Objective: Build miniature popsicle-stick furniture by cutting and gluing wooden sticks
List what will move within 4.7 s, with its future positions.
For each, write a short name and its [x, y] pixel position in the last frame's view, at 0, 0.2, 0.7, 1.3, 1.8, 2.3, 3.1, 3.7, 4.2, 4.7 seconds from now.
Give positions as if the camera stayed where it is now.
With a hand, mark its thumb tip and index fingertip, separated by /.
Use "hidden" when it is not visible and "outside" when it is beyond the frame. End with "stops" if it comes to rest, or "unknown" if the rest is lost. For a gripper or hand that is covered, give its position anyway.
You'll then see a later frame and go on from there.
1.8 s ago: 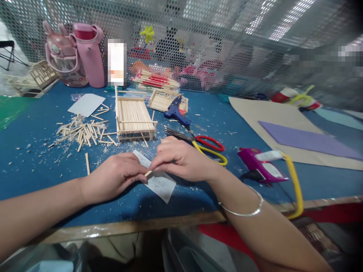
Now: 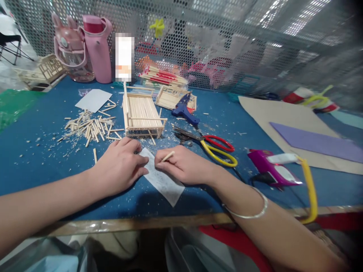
short wooden stick: [167, 157] [160, 153] [163, 154] [158, 156] [161, 159] [157, 158] [155, 159] [153, 167] [159, 168] [151, 164]
left hand: [147, 167]/[145, 164] [147, 166]/[145, 165] [144, 160]/[146, 163] [144, 159]/[143, 165] [144, 159]/[144, 165] [143, 160]/[141, 165] [150, 163]/[146, 167] [145, 161]/[146, 165] stops
right hand: [153, 162]/[155, 171] [153, 160]/[154, 169] [153, 162]/[154, 172] [148, 165]/[150, 175] [150, 166]/[152, 175] [148, 165]/[148, 171] [161, 158]/[161, 160] [160, 165]/[153, 170] [160, 164]/[155, 170] [159, 162]/[157, 167]

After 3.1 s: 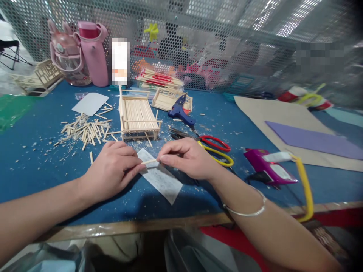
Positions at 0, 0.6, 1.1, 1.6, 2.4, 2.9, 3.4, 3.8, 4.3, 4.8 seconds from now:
short wooden stick: [150, 162] [149, 169] [155, 171] [147, 166] [150, 169] [147, 166] [162, 153] [145, 138] [136, 130] [134, 129]
left hand: [145, 166]/[142, 170] [141, 164]/[143, 168] [141, 163]/[143, 168] [141, 163]/[142, 168] [139, 163]/[143, 169] [139, 164]/[142, 169] [137, 151]/[138, 148] [109, 127]/[110, 111] [119, 131]/[123, 122] [129, 129]/[124, 134]
right hand: [156, 160]/[156, 162] [156, 168]/[149, 172] [156, 166]/[151, 172] [155, 165]/[153, 169] [154, 167]/[149, 170] [151, 169]/[151, 172] [159, 155]/[154, 155] [152, 130]/[147, 134] [147, 126]/[145, 129] [141, 129]/[142, 131]

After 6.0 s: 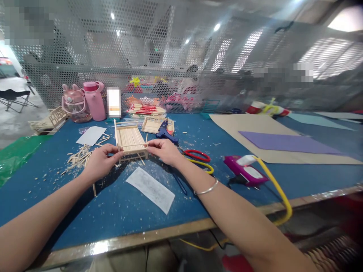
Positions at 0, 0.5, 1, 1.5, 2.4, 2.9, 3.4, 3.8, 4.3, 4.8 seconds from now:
short wooden stick: [134, 151] [135, 151] [131, 151] [132, 151] [129, 151] [129, 151] [149, 141] [140, 158] [133, 160] [131, 160]
scissors with red and yellow handles: [187, 159] [187, 159] [187, 159] [187, 159] [187, 159] [187, 159] [187, 159] [187, 159] [186, 157] [184, 151]
left hand: [123, 152]/[121, 155] [123, 151]/[121, 154] [123, 152]/[120, 154] [123, 151]/[121, 153] [123, 154]/[122, 153] [121, 150]/[121, 151] [139, 185]/[140, 190] [133, 167]/[133, 151] [133, 163]/[139, 167] [129, 159]/[136, 164]

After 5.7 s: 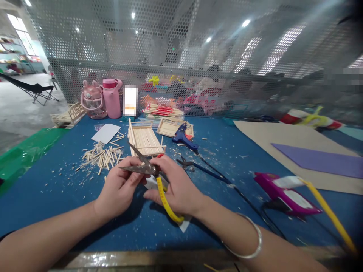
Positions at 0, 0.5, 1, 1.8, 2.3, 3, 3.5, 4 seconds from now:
left hand: [145, 168]/[145, 171] [143, 169]/[146, 175] [140, 169]/[147, 170] [140, 172]/[149, 174] [139, 171]/[145, 176] [140, 171]/[145, 180] [140, 172]/[148, 181] [140, 171]/[141, 185]
right hand: [141, 197]/[146, 167] [143, 203]/[145, 169] [142, 202]/[147, 164] [144, 204]/[147, 169] [146, 206]/[148, 164] [146, 208]/[148, 166] [147, 204]/[150, 166] [149, 208]/[150, 166]

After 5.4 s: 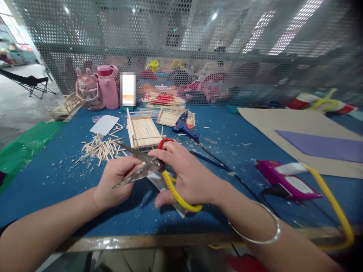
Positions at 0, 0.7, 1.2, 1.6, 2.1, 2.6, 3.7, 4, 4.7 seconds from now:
scissors with red and yellow handles: [163, 168] [164, 170] [163, 164] [164, 161] [162, 165] stops
left hand: [141, 164]/[145, 176] [139, 166]/[145, 176] [142, 161]/[145, 173] [140, 160]/[146, 160] [139, 162]/[145, 166] [139, 163]/[148, 166] [141, 162]/[142, 161] [140, 161]/[145, 163] [139, 162]/[145, 165]
right hand: [151, 208]/[147, 158] [150, 208]/[149, 159] [152, 202]/[149, 156] [151, 194]/[150, 151] [148, 201]/[149, 156] [148, 204]/[148, 157] [149, 200]/[150, 156] [149, 200]/[149, 157] [152, 209]/[148, 158]

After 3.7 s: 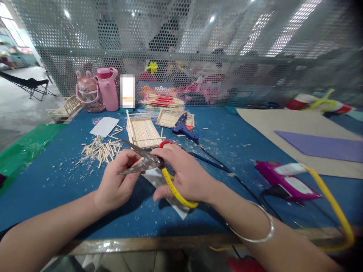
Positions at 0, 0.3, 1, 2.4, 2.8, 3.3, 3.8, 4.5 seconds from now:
left hand: [141, 163]/[142, 163] [139, 163]/[145, 165] [138, 164]/[144, 167] [136, 166]/[144, 170] [138, 166]/[144, 169] [140, 164]/[144, 171] stops
right hand: [149, 202]/[150, 158] [148, 202]/[149, 159] [152, 211]/[148, 160] [149, 209]/[147, 162] [149, 207]/[148, 162] [149, 199]/[150, 164] [151, 212]/[150, 162] [149, 198]/[150, 161]

